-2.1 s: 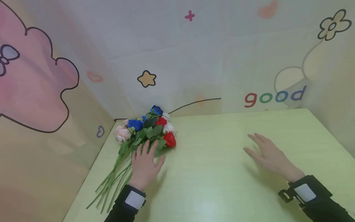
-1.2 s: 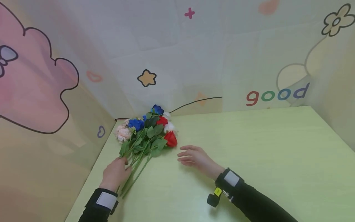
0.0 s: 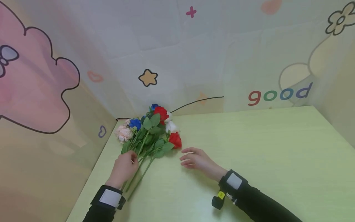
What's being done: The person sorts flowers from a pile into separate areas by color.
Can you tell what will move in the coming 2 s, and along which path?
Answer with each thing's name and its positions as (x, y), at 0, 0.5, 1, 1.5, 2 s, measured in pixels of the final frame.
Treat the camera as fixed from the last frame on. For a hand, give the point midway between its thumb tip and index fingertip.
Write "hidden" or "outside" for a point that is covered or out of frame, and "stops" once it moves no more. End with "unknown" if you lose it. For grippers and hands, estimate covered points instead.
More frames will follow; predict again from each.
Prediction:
red rose with leafy stem: (149, 130) (158, 120) (172, 113) (180, 117) (186, 120)
left hand: (142, 156) (156, 148) (177, 141) (192, 141) (198, 142)
right hand: (186, 151) (191, 150) (197, 150) (197, 158) (200, 159)

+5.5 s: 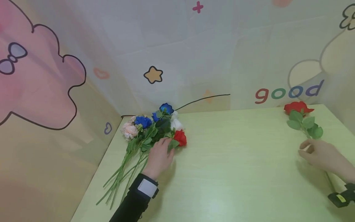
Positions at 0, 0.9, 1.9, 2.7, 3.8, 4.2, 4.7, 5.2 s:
blue flower with long stem: (134, 144) (134, 144) (134, 144) (130, 144) (146, 127) (159, 128) (174, 130) (184, 135)
left hand: (176, 142) (155, 145) (138, 151) (132, 146) (150, 137) (164, 138) (181, 138) (190, 138)
right hand: (295, 148) (215, 138) (193, 148) (194, 149) (196, 151) (196, 151) (193, 153) (193, 160)

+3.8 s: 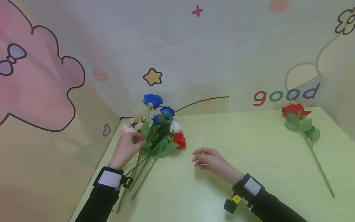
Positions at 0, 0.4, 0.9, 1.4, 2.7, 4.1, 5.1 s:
blue flower with long stem: (146, 128) (158, 130) (174, 132) (183, 137) (236, 135) (260, 135) (264, 136)
left hand: (149, 139) (163, 139) (180, 139) (189, 140) (179, 143) (177, 145) (174, 146)
right hand: (196, 153) (196, 153) (193, 155) (192, 162) (236, 155) (261, 148) (267, 147)

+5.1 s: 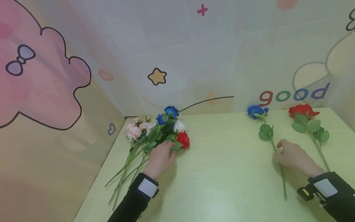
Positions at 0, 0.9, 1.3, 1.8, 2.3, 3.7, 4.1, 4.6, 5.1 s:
red rose with leafy stem: (175, 145) (175, 145) (175, 145) (175, 145) (175, 145) (170, 138) (178, 129) (187, 119) (190, 118)
left hand: (178, 146) (173, 149) (167, 150) (157, 153) (149, 161) (149, 154) (161, 150) (180, 145) (192, 143)
right hand: (272, 148) (241, 139) (223, 138) (204, 142) (190, 149) (197, 151) (202, 152) (209, 153) (208, 155)

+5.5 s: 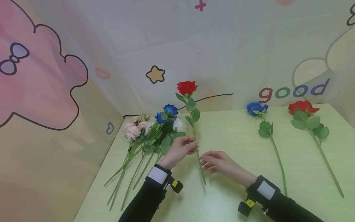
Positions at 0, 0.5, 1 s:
red rose with leafy stem: (192, 118) (195, 122) (203, 124)
right hand: (203, 155) (204, 155) (212, 155)

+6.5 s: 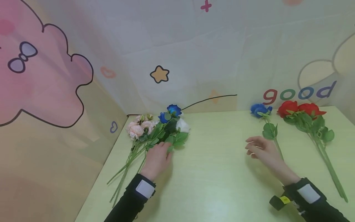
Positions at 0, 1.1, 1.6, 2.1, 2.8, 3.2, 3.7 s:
blue rose with dark leaves: (166, 124) (166, 124) (165, 123) (161, 123) (172, 119) (185, 118) (201, 123)
left hand: (174, 146) (146, 151) (144, 151) (143, 149) (156, 143) (170, 145) (188, 150)
right hand: (244, 141) (208, 146) (208, 148) (208, 149) (211, 150) (215, 147) (217, 143)

